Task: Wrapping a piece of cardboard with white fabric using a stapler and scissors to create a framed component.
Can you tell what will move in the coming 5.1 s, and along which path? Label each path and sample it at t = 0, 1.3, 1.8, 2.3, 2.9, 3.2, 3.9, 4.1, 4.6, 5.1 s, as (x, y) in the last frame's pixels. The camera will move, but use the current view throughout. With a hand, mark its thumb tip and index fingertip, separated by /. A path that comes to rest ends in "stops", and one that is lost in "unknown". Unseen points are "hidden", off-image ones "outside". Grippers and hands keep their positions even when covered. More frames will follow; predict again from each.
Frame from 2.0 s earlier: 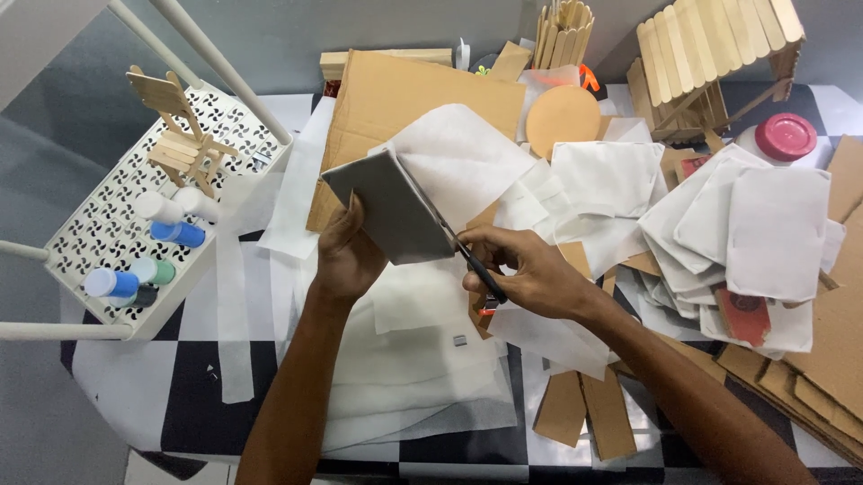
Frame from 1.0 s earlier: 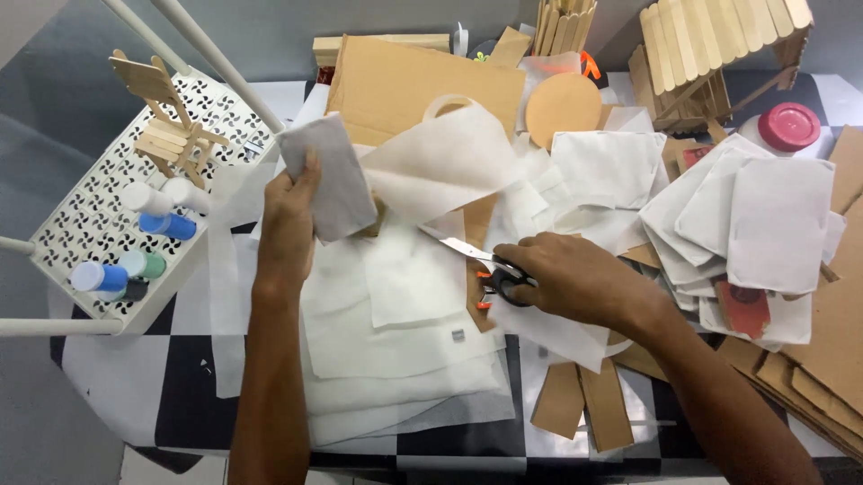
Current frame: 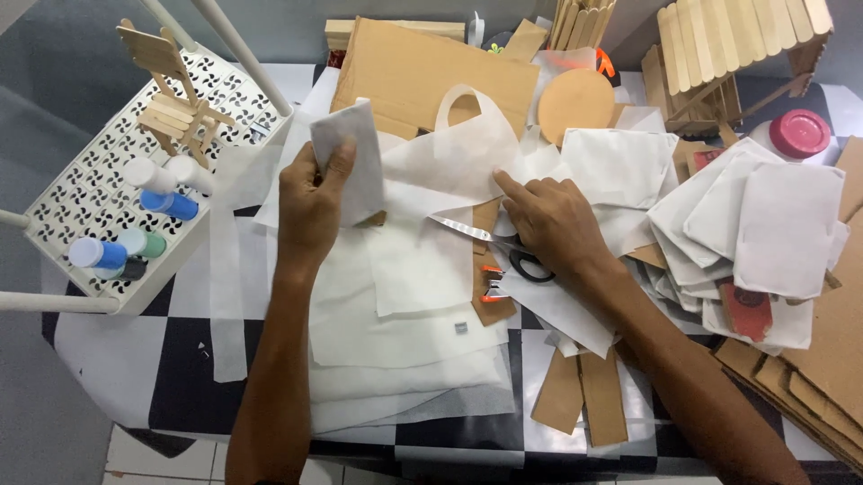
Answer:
gray fabric-covered cardboard rectangle: (351, 163) (355, 160) (373, 192) (470, 254) (475, 240) (484, 246) (485, 203) (489, 201) (479, 202) (547, 236)
translucent white fabric sheet: (452, 159) (470, 135) (544, 150) (531, 181) (500, 194) (495, 185) (494, 187) (496, 184) (487, 179) (514, 216)
left hand: (350, 138)/(348, 165) (353, 148)/(350, 193) (353, 150)/(367, 188) (455, 231)/(442, 263) (467, 204)/(470, 172) (459, 213)/(440, 174) (462, 203)/(472, 196) (477, 213)/(478, 200) (493, 222)/(483, 202) (474, 361)/(478, 370)
right hand: (509, 199)/(498, 176) (515, 187)/(523, 141) (579, 153)/(605, 130) (569, 174)/(585, 146) (495, 247)/(519, 212) (513, 250)/(516, 233) (512, 257)/(530, 211) (527, 244)/(550, 206) (529, 237)/(544, 232) (623, 207)/(622, 194)

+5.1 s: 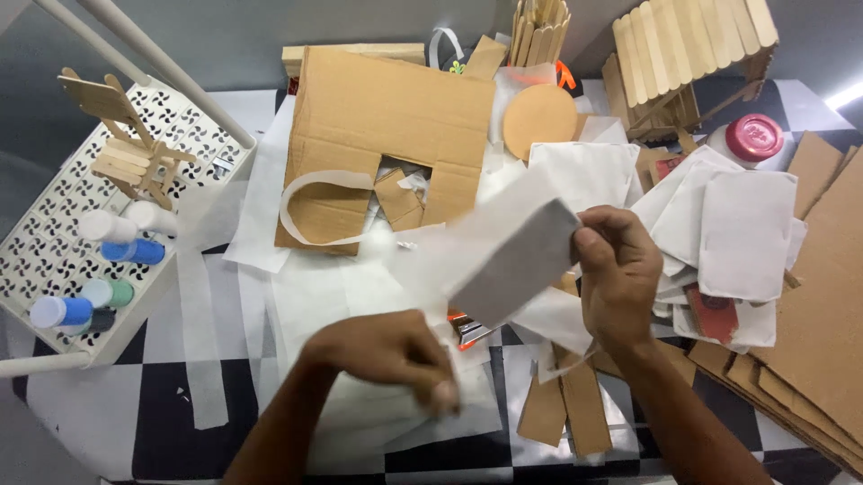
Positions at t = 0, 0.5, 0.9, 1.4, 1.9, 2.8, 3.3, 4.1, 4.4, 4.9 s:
gray fabric-covered cardboard rectangle: (516, 264) (484, 272) (455, 246) (428, 270) (430, 270) (434, 257) (432, 255) (409, 248) (406, 245) (423, 242)
translucent white fabric sheet: (483, 245) (461, 253) (441, 237) (416, 265) (419, 263) (424, 250) (420, 249) (396, 242) (394, 240) (387, 221)
left hand: (449, 403)/(455, 407) (457, 261)/(459, 233) (423, 218)/(434, 220) (409, 241)/(411, 231) (409, 234)/(410, 231) (422, 214)/(421, 220) (411, 220)/(414, 220) (374, 219)/(377, 201) (364, 210)/(379, 191) (328, 199)/(369, 168)
right hand: (586, 233)/(584, 220) (505, 234)/(527, 200) (463, 201)/(477, 182) (430, 215)/(444, 212) (429, 225)/(437, 192) (444, 222)/(460, 184) (445, 223)/(468, 177) (442, 229)/(457, 236) (436, 236)/(455, 236) (458, 226)/(467, 233)

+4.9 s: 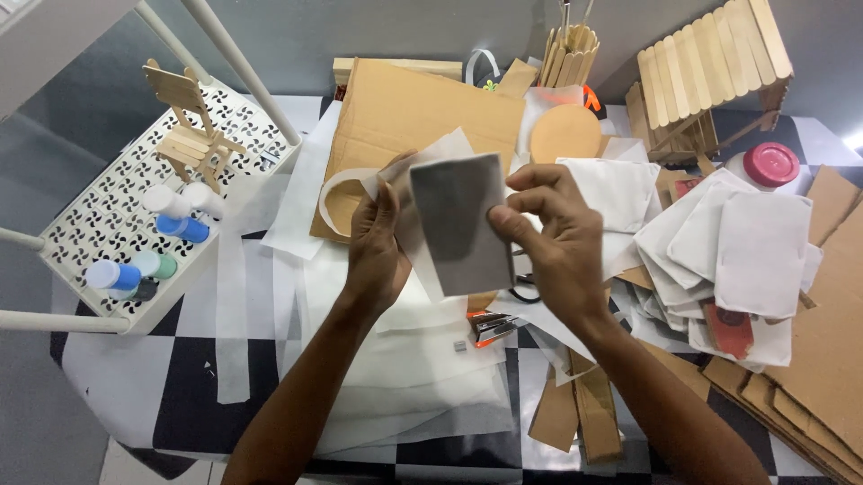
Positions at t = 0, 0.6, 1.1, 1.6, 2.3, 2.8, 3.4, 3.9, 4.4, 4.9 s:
gray fabric-covered cardboard rectangle: (461, 224) (448, 235) (468, 254) (459, 216) (471, 194) (477, 217) (455, 226) (449, 221) (456, 228) (460, 237)
translucent white fabric sheet: (429, 205) (440, 225) (463, 243) (451, 209) (457, 187) (477, 220) (454, 232) (455, 236) (461, 236) (462, 245)
left hand: (379, 179)/(416, 156) (426, 195)/(437, 185) (453, 219)/(463, 202) (424, 194)/(422, 172) (456, 237)/(462, 180) (444, 229)/(400, 162) (425, 208)/(434, 195) (428, 201)/(437, 186) (434, 209)/(441, 183) (436, 215)/(440, 196)
right hand: (495, 210)/(502, 219) (474, 221)/(490, 207) (490, 216)/(498, 198) (484, 214)/(505, 205) (464, 228)/(473, 214) (506, 215)/(516, 205) (476, 223)/(484, 201) (474, 223)/(481, 203) (482, 216)/(486, 196) (496, 211)/(494, 189)

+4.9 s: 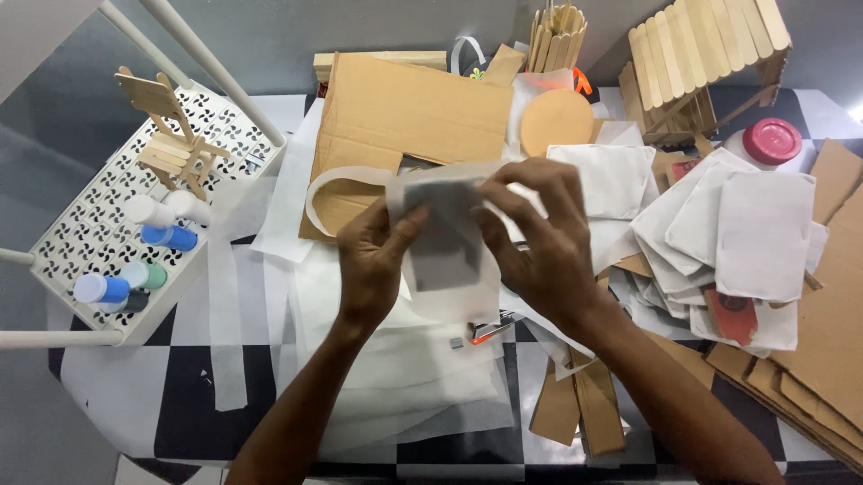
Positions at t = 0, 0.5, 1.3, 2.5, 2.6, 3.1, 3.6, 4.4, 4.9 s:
gray fabric-covered cardboard rectangle: (444, 234) (447, 247) (453, 252) (454, 254) (453, 256) (459, 276) (456, 165) (412, 157) (392, 153)
translucent white fabric sheet: (446, 242) (454, 264) (457, 275) (453, 275) (453, 276) (456, 294) (431, 157) (372, 135) (350, 125)
left hand: (420, 212)/(423, 192) (443, 228)/(447, 210) (442, 233)/(443, 209) (439, 236)/(444, 212) (445, 240)/(451, 215) (469, 267)/(486, 232) (428, 263)/(425, 271) (452, 228)/(437, 202) (429, 213)/(416, 203)
right hand: (478, 206)/(474, 184) (480, 209)/(472, 203) (479, 226)/(473, 213) (486, 231)/(474, 216) (486, 235)/(479, 224) (484, 271)/(495, 273) (518, 192)/(513, 193) (462, 223)/(453, 213) (463, 269)/(465, 256)

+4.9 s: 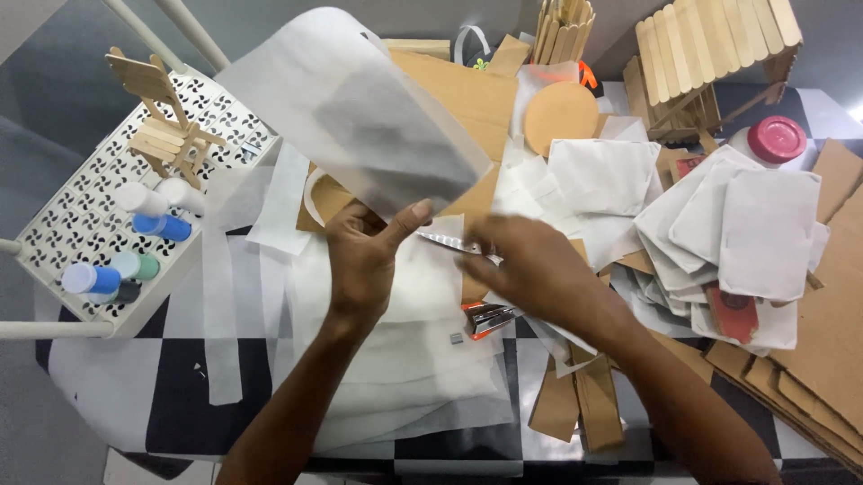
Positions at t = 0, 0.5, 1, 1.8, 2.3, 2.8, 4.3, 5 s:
gray fabric-covered cardboard rectangle: (396, 143) (385, 147) (393, 153) (415, 169) (416, 171) (406, 168) (424, 172) (400, 153)
translucent white fabric sheet: (353, 112) (348, 116) (360, 124) (384, 143) (390, 147) (377, 145) (401, 154) (385, 136)
orange and metal stapler: (487, 318) (470, 312) (476, 249) (466, 240) (472, 244) (508, 272) (477, 249) (484, 244)
left hand: (434, 205)/(420, 195) (422, 196)/(409, 187) (423, 200)/(410, 190) (446, 215)/(432, 208) (450, 219)/(437, 216) (437, 214)/(423, 210) (456, 221)/(440, 215) (418, 199)/(406, 193)
right hand: (466, 263)/(468, 251) (469, 329)/(461, 302) (475, 198)/(454, 241) (450, 207)/(463, 243) (454, 204)/(468, 245) (472, 237)/(522, 288) (445, 214)/(469, 248) (455, 207)/(475, 232)

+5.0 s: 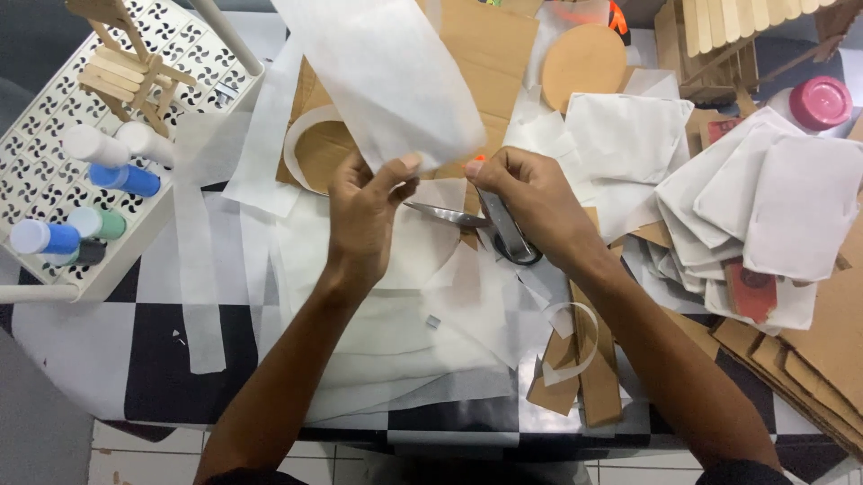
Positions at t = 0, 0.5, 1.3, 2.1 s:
gray fabric-covered cardboard rectangle: (402, 97) (421, 102) (434, 100) (420, 111)
translucent white fabric sheet: (384, 74) (409, 75) (419, 74) (394, 82)
orange and metal stapler: (499, 209) (530, 152) (535, 161) (528, 165)
left hand: (422, 153)/(407, 147) (436, 160)/(429, 142) (432, 168)/(431, 148) (454, 177)/(448, 156)
right hand: (464, 164)/(484, 194) (481, 164)/(516, 132) (489, 152)/(513, 132) (480, 167)/(512, 153)

